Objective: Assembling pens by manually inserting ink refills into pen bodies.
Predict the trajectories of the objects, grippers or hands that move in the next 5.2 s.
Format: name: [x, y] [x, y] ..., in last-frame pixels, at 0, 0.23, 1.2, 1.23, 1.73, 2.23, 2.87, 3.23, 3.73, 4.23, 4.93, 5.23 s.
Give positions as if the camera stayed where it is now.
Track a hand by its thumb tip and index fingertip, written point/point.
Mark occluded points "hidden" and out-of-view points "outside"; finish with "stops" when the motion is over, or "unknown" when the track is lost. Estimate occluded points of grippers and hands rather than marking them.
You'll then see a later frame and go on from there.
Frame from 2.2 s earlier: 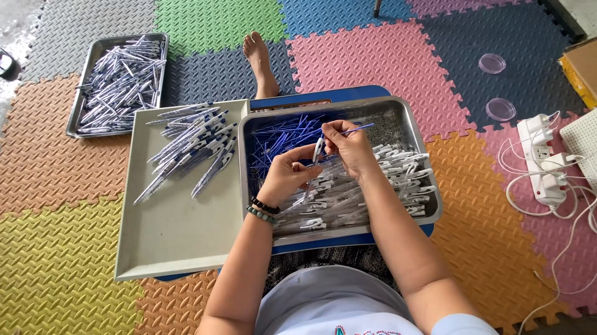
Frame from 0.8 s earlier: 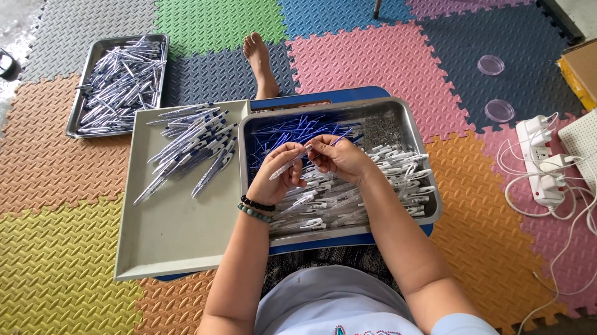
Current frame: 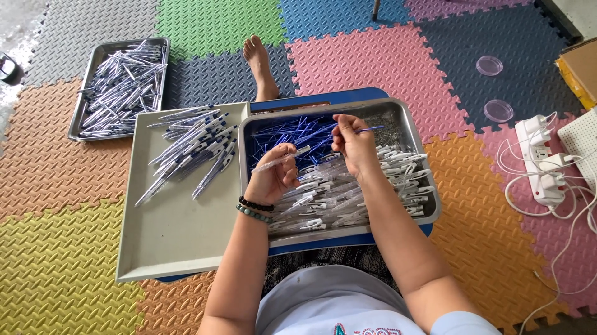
clear pen with white clip: [282, 159] [281, 145] [264, 147] [263, 148] [254, 154] [295, 186] hidden hidden hidden hidden hidden hidden
clear pen with white clip: hidden hidden hidden hidden hidden hidden hidden hidden hidden [217, 158] [299, 155] [300, 160]
blue ink refill: [364, 130] [347, 134] hidden hidden hidden hidden hidden [355, 142] [324, 163] [328, 148] [332, 126] [327, 135]
left hand: [282, 146]/[292, 146] [276, 145]/[291, 138] [261, 140]/[268, 132] [260, 140]/[267, 132] [249, 143]/[253, 132] [289, 191]/[294, 183] [270, 175]/[271, 171] [273, 172]/[267, 169] [301, 170]/[295, 153] [224, 167]/[218, 159] [301, 164]/[300, 141] [305, 170]/[297, 142]
right hand: [343, 114]/[336, 118] [322, 126]/[316, 128] [303, 163]/[304, 162] [300, 165]/[302, 163] [294, 167]/[295, 173] [356, 133]/[357, 130] [346, 140]/[345, 135] [345, 144]/[344, 140] [305, 172]/[307, 167] [387, 137]/[384, 116] [309, 140]/[310, 138] [304, 147]/[307, 143]

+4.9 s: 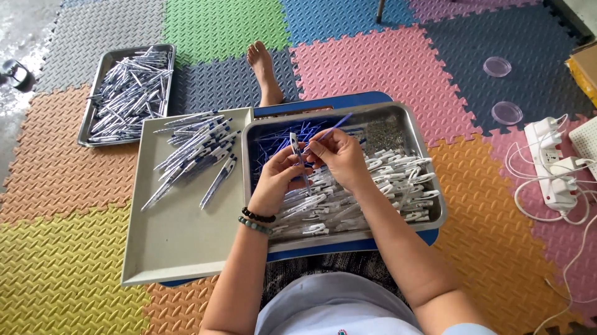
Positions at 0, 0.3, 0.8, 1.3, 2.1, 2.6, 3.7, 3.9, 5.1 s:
clear pen with white clip: [299, 158] [300, 162] [298, 163] [298, 164] [309, 175] [309, 174] [296, 190] [285, 184] [269, 177]
blue ink refill: [332, 128] [327, 138] [322, 143] [321, 148] [339, 145] [342, 143] [343, 152] [340, 154] [369, 144]
left hand: [301, 166]/[300, 144] [306, 173]/[298, 144] [303, 171]/[296, 144] [304, 173]/[295, 145] [313, 181]/[314, 162] [311, 184]/[315, 164] [298, 175]/[305, 158] [290, 166]/[299, 159] [276, 158]/[284, 157]
right hand: [309, 143]/[310, 141] [304, 150]/[308, 146] [300, 155]/[306, 151] [299, 158]/[305, 155] [309, 142]/[314, 152] [317, 138]/[316, 147] [312, 149]/[306, 156] [308, 157]/[306, 162] [351, 123]/[346, 130]

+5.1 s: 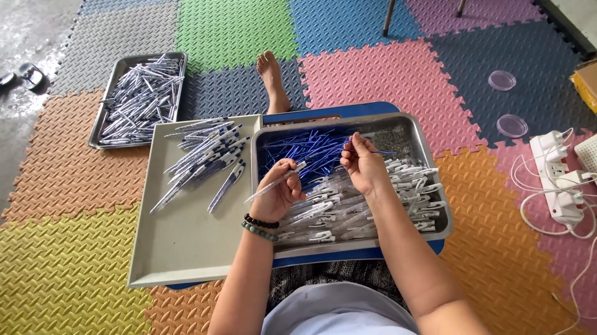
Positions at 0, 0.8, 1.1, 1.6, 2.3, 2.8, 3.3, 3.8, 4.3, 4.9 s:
clear pen with white clip: [276, 182] [323, 184] hidden hidden hidden hidden hidden hidden hidden hidden
clear pen with white clip: [226, 185] [226, 185] [226, 185] [232, 173] [266, 153] [317, 161] stops
blue ink refill: [375, 153] [428, 145] [396, 139] [363, 140] [367, 143] [357, 144] [350, 147] [350, 148] [347, 152] [352, 152]
left hand: [284, 164]/[292, 164] [317, 192]/[326, 180] [317, 197]/[323, 187] [229, 178]/[230, 171] [266, 154]/[262, 139] [315, 162]/[315, 147] [317, 164]/[320, 148] [319, 166]/[321, 150] stops
right hand: [358, 132]/[352, 139] [411, 120]/[415, 126] [361, 124]/[364, 123] [351, 148]/[350, 136] [340, 149]/[345, 147] [330, 150]/[336, 148] [326, 153]/[331, 152] stops

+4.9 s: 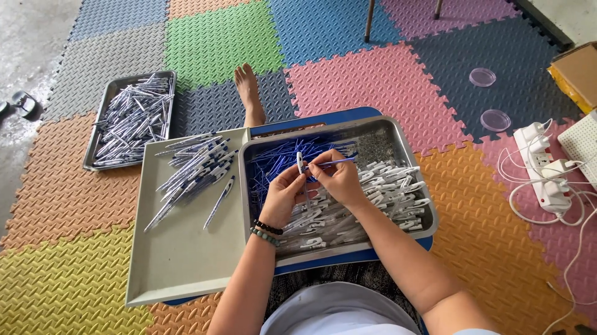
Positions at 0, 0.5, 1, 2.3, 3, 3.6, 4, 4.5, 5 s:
clear pen with white clip: [303, 176] [308, 181] [307, 182] [307, 185] [297, 195] [272, 190] [269, 192] [282, 195] [285, 201]
blue ink refill: [334, 162] [344, 155] [348, 153] [357, 152] [345, 158] [351, 156] [368, 150] [374, 150] [347, 160]
left hand: [303, 176]/[304, 164] [309, 181]/[310, 167] [313, 186]/[313, 171] [308, 184]/[310, 170] [301, 177]/[309, 165] [285, 169]/[292, 169] [282, 172]/[289, 168] [295, 168]/[302, 174] [299, 172]/[306, 178]
right hand: [310, 168]/[314, 165] [321, 150]/[318, 152] [318, 151]/[319, 157] [328, 146]/[323, 146] [318, 156]/[312, 158] [324, 153]/[320, 156] [344, 140]/[339, 144] [349, 136]/[344, 139] [314, 165]/[312, 161]

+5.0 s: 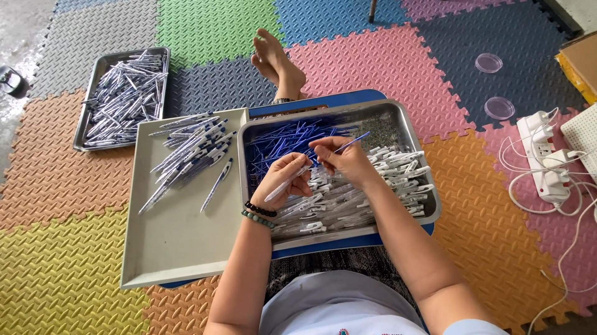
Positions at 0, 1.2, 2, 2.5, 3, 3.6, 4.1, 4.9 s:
clear pen with white clip: [287, 182] [310, 195] stops
clear pen with white clip: [216, 184] [216, 184] [216, 184] [210, 152] [305, 167] [307, 169] [306, 170] [314, 183]
blue ink refill: [350, 143] [470, 127] [449, 147] [365, 131] [338, 147] [335, 156] [333, 158] [351, 146]
left hand: [300, 155]/[306, 162] [240, 168]/[227, 147] [223, 165]/[221, 158] [215, 159]/[211, 152] [302, 167]/[305, 152] [304, 169]/[305, 155] [305, 168]/[304, 156] [316, 181]/[320, 168]
right hand: [316, 148]/[313, 144] [441, 116]/[440, 111] [431, 144]/[437, 128] [347, 138]/[353, 133] [313, 158]/[317, 154] [310, 162]/[315, 158] [308, 163]/[313, 159] [324, 149]/[324, 156]

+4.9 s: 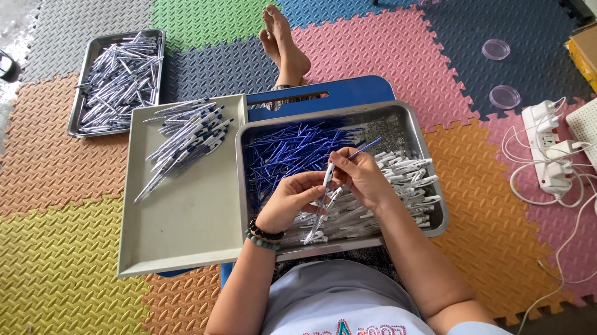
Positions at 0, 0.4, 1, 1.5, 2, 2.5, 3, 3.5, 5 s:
clear pen with white clip: [323, 191] [322, 190] [322, 191] [322, 194] [309, 195] [295, 182] [288, 189] [301, 198] [308, 179]
blue ink refill: [362, 151] [365, 150] [370, 151] [388, 147] [357, 155] [355, 158] [390, 152] [396, 154] [393, 147]
left hand: [325, 187]/[328, 173] [323, 187]/[328, 173] [322, 188]/[327, 174] [323, 190]/[329, 176] [308, 179]/[315, 165] [298, 170]/[309, 164] [293, 166]/[303, 168] [311, 171]/[318, 180] [307, 187]/[305, 174]
right hand: [333, 153]/[333, 160] [336, 154]/[330, 155] [337, 154]/[336, 157] [358, 135]/[350, 136] [330, 151]/[319, 154] [328, 162]/[321, 161] [369, 134]/[359, 139] [372, 136]/[366, 140] [367, 139]/[367, 128]

